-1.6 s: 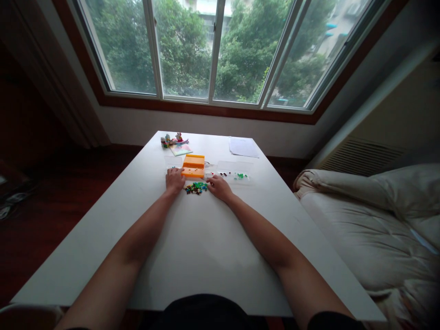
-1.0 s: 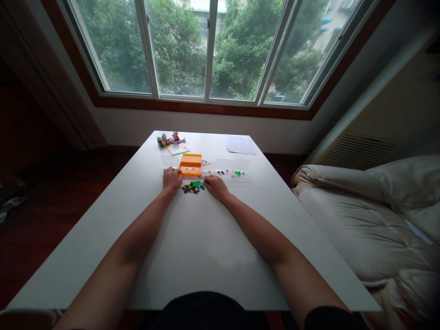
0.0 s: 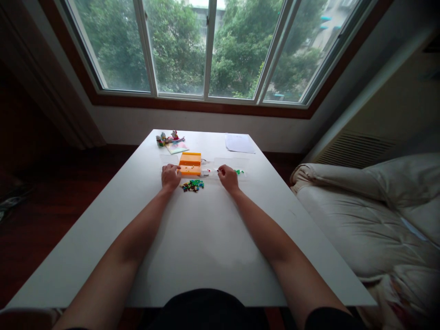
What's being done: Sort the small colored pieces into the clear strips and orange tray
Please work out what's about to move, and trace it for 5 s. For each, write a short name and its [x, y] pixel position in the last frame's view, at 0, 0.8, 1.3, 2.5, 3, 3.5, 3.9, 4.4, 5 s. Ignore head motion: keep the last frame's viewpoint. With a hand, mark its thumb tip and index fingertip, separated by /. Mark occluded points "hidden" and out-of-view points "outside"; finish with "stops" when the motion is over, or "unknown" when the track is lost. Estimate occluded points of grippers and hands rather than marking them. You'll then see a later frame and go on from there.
left hand: [179, 171]/[180, 169] [201, 183]/[204, 184] [201, 184]/[204, 185] [189, 174]/[192, 170] [199, 183]/[203, 181] [200, 184]/[204, 181] [201, 184]/[204, 184] [202, 185]/[206, 186] [180, 170]/[185, 166]
right hand: [222, 173]/[219, 171] [222, 173]/[219, 171] [222, 173]/[219, 172] [209, 184]/[204, 182] [207, 186]/[204, 184] [207, 185]/[205, 185] stops

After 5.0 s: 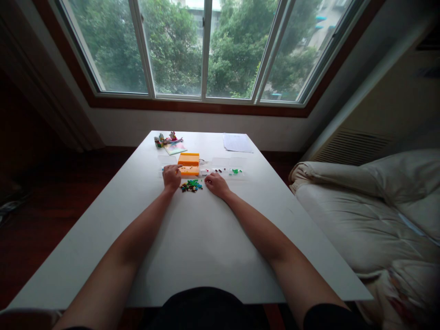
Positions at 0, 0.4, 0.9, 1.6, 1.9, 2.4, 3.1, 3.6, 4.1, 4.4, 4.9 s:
small green piece: hidden hidden hidden hidden hidden hidden hidden [202, 183] [204, 181] [207, 177] [228, 167]
left hand: [178, 170]/[183, 166] [171, 170]/[174, 165] [199, 184]/[206, 182] [195, 179]/[201, 176] [187, 175]/[192, 168] [198, 183]/[204, 180] [194, 179]/[197, 179] stops
right hand: [207, 183]/[206, 183] [208, 181]/[206, 182] [212, 178]/[209, 176] [212, 178]/[209, 177] [212, 179]/[209, 177] [212, 178]/[209, 177] [205, 185]/[202, 184] [204, 185]/[201, 185] [206, 184]/[202, 184] [210, 178]/[206, 178] [230, 169]/[226, 167]

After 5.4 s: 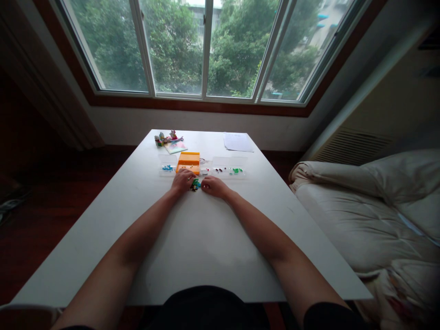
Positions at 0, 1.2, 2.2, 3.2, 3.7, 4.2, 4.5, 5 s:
small blue piece: hidden hidden hidden hidden hidden hidden [193, 181] [176, 167]
left hand: [194, 177]/[197, 178] [199, 186]/[203, 185] [193, 175]/[195, 176] [174, 168]/[176, 166] [200, 185]/[201, 184] [200, 185]/[201, 185] [199, 181]/[200, 181] [176, 167]/[179, 166]
right hand: [204, 189]/[202, 189] [217, 173]/[213, 172] [215, 175]/[212, 173] [213, 177]/[210, 175] [209, 180]/[206, 181] stops

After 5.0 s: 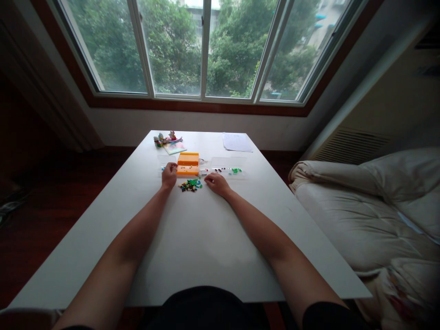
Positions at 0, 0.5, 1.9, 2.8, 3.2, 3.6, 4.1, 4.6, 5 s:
left hand: [175, 168]/[178, 166] [168, 167]/[170, 165] [200, 183]/[204, 181] [196, 181]/[199, 180] [196, 182]/[200, 181] [200, 186]/[202, 187] [202, 188]/[207, 188] stops
right hand: [208, 181]/[205, 182] [207, 181]/[205, 182] [209, 179]/[207, 180] [207, 182]/[204, 181] [228, 168]/[225, 166] [230, 167]/[227, 166] [224, 169]/[221, 168] stops

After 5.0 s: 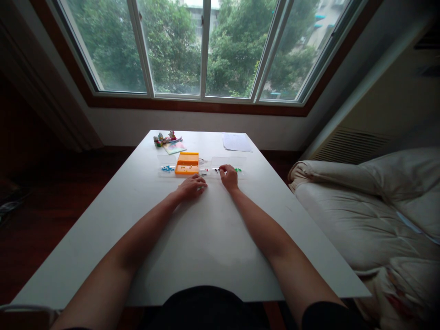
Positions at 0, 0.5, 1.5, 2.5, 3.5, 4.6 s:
small green piece: hidden hidden [200, 183] [230, 166] hidden hidden
left hand: [204, 190]/[208, 188] [199, 181]/[204, 180] [179, 170]/[181, 168] [198, 185]/[201, 185] [201, 188]/[207, 184] [205, 186]/[209, 181]
right hand: [222, 170]/[220, 169] [222, 170]/[219, 170] [202, 187]/[201, 187] [231, 167]/[230, 165] [220, 171]/[217, 171] [219, 172]/[216, 171]

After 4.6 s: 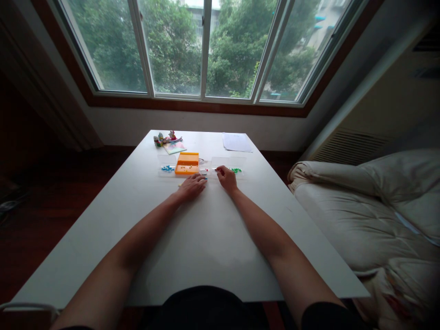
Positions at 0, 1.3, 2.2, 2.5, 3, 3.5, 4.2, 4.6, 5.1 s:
small green piece: hidden hidden [201, 179] [202, 178] [232, 166] hidden hidden hidden hidden
left hand: [205, 186]/[209, 182] [187, 175]/[190, 173] [188, 174]/[193, 173] [190, 174]/[195, 174] [203, 186]/[207, 185] [200, 180]/[204, 180] [177, 168]/[180, 166] [189, 175]/[192, 175] [199, 184]/[205, 183]
right hand: [220, 172]/[217, 171] [199, 184]/[193, 181] [202, 181]/[199, 182] [203, 181]/[200, 182] [233, 165]/[230, 164] [226, 166]/[223, 165] [198, 185]/[198, 184] [199, 185]/[198, 185] [209, 176]/[207, 177]

